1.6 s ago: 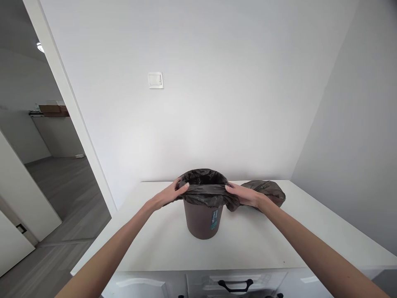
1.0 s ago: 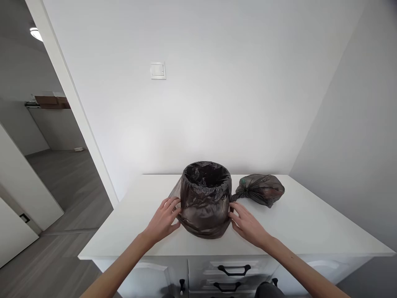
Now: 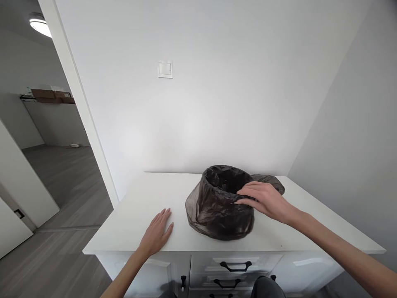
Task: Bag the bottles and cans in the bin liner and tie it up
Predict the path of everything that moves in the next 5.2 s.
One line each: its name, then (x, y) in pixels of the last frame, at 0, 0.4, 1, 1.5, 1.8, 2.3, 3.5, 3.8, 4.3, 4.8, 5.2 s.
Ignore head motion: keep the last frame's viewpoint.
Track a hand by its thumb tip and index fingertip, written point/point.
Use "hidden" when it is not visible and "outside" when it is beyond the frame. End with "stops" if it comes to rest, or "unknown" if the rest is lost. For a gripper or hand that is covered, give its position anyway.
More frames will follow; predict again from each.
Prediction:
brown plastic waste bin: (225, 205) (283, 217) (307, 209) stops
black bin liner: (221, 202) (280, 214) (305, 205) stops
translucent dark plastic bag: (270, 183) (270, 183) (270, 183) (270, 183) (270, 183) (270, 183) (270, 183) (252, 183) (247, 190) (240, 204) (266, 224)
left hand: (173, 225)/(173, 213) (173, 224)/(173, 212) (175, 223)/(175, 211) (175, 223)/(175, 212) (175, 223)/(175, 212) (176, 223)/(175, 212) (176, 222)/(176, 212) (176, 222)/(176, 212) (175, 223)/(175, 213) (174, 223)/(175, 214) (210, 221)/(218, 215)
right hand: (239, 202)/(235, 199) (304, 214)/(297, 206) (307, 212)/(300, 196) (241, 217)/(241, 207) (241, 216)/(241, 207) (242, 216)/(242, 207) (243, 200)/(244, 191) (243, 202)/(243, 192) (237, 210)/(234, 204) (226, 225)/(219, 220) (222, 230)/(217, 223)

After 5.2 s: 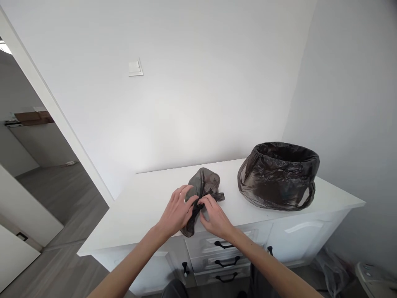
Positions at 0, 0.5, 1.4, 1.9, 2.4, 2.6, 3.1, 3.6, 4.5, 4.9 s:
translucent dark plastic bag: (203, 189) (217, 193) (187, 196) (203, 201) (192, 204) (189, 204) (193, 209) (192, 220) (192, 223) (192, 223)
clear bottle with teal cap: hidden hidden hidden hidden hidden hidden hidden hidden (171, 208) (155, 197)
left hand: (190, 206)/(197, 200) (204, 197)/(207, 198) (164, 193)/(165, 197) (182, 200)/(183, 192) (175, 204)/(177, 205) (165, 198)/(166, 199) (179, 223)/(183, 218) (185, 251)/(189, 259) (160, 217)/(157, 209) unknown
right hand: (203, 213)/(197, 206) (223, 211)/(220, 205) (209, 213)/(208, 216) (225, 220)/(221, 212) (205, 219)/(203, 219) (215, 221)/(213, 222) (228, 242)/(220, 248) (231, 248)/(215, 247) (237, 200)/(232, 195) (237, 201)/(233, 198)

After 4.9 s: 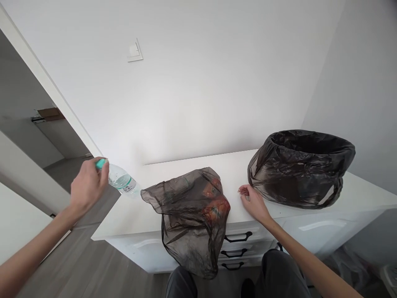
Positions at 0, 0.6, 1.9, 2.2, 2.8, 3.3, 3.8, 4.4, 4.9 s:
clear bottle with teal cap: (156, 190) (136, 176) stops
clear bottle with teal cap: hidden hidden (174, 199) (132, 230) (123, 190) (126, 189) stops
orange soda can: (216, 209) (216, 209) (216, 209) (216, 209) (216, 209) (216, 209) (212, 215) (196, 246) (109, 226)

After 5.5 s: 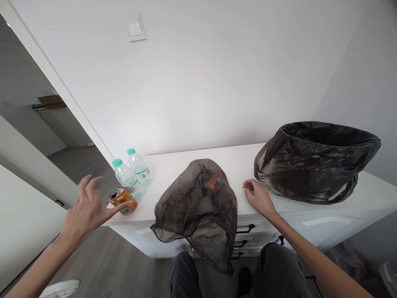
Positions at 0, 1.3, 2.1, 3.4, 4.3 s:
translucent dark plastic bag: (200, 209) (206, 194) (197, 205) (195, 209) (197, 205)
orange soda can: (215, 183) hidden (153, 178) (145, 180) (145, 180)
right hand: (248, 189)/(245, 186) (239, 197)/(226, 193) (235, 199)/(227, 192) (227, 231)/(210, 226) (227, 171)/(229, 169)

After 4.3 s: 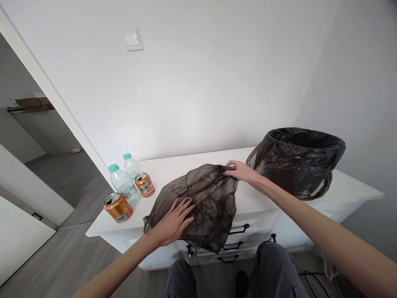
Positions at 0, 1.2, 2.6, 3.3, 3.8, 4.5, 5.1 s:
translucent dark plastic bag: (198, 205) (194, 204) (209, 220) (194, 208) (194, 205) stops
left hand: (191, 220)/(197, 206) (166, 187)/(167, 184) (200, 217)/(215, 208) (196, 234)/(196, 221) (189, 211)/(191, 211) (193, 214)/(198, 200) (175, 203)/(179, 195)
right hand: (223, 173)/(225, 172) (238, 204)/(242, 209) (210, 242)/(202, 235) (187, 185)/(190, 184) (206, 220)/(201, 204) (205, 202)/(207, 194) (187, 221)/(187, 205)

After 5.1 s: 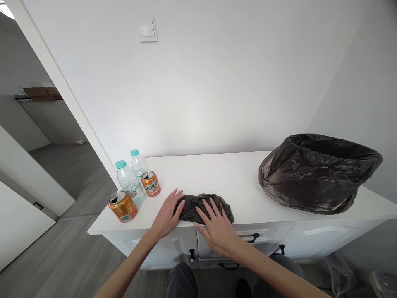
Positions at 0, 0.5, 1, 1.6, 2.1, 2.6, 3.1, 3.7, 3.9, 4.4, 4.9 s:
translucent dark plastic bag: (203, 208) (217, 183) (232, 171) (240, 166) (253, 161) stops
right hand: (196, 225)/(196, 208) (220, 189)/(218, 181) (229, 181)/(228, 175) (223, 178)/(229, 173) (243, 172)/(253, 167) (241, 189)/(245, 181) (243, 197)/(246, 187) (245, 196)/(246, 187) stops

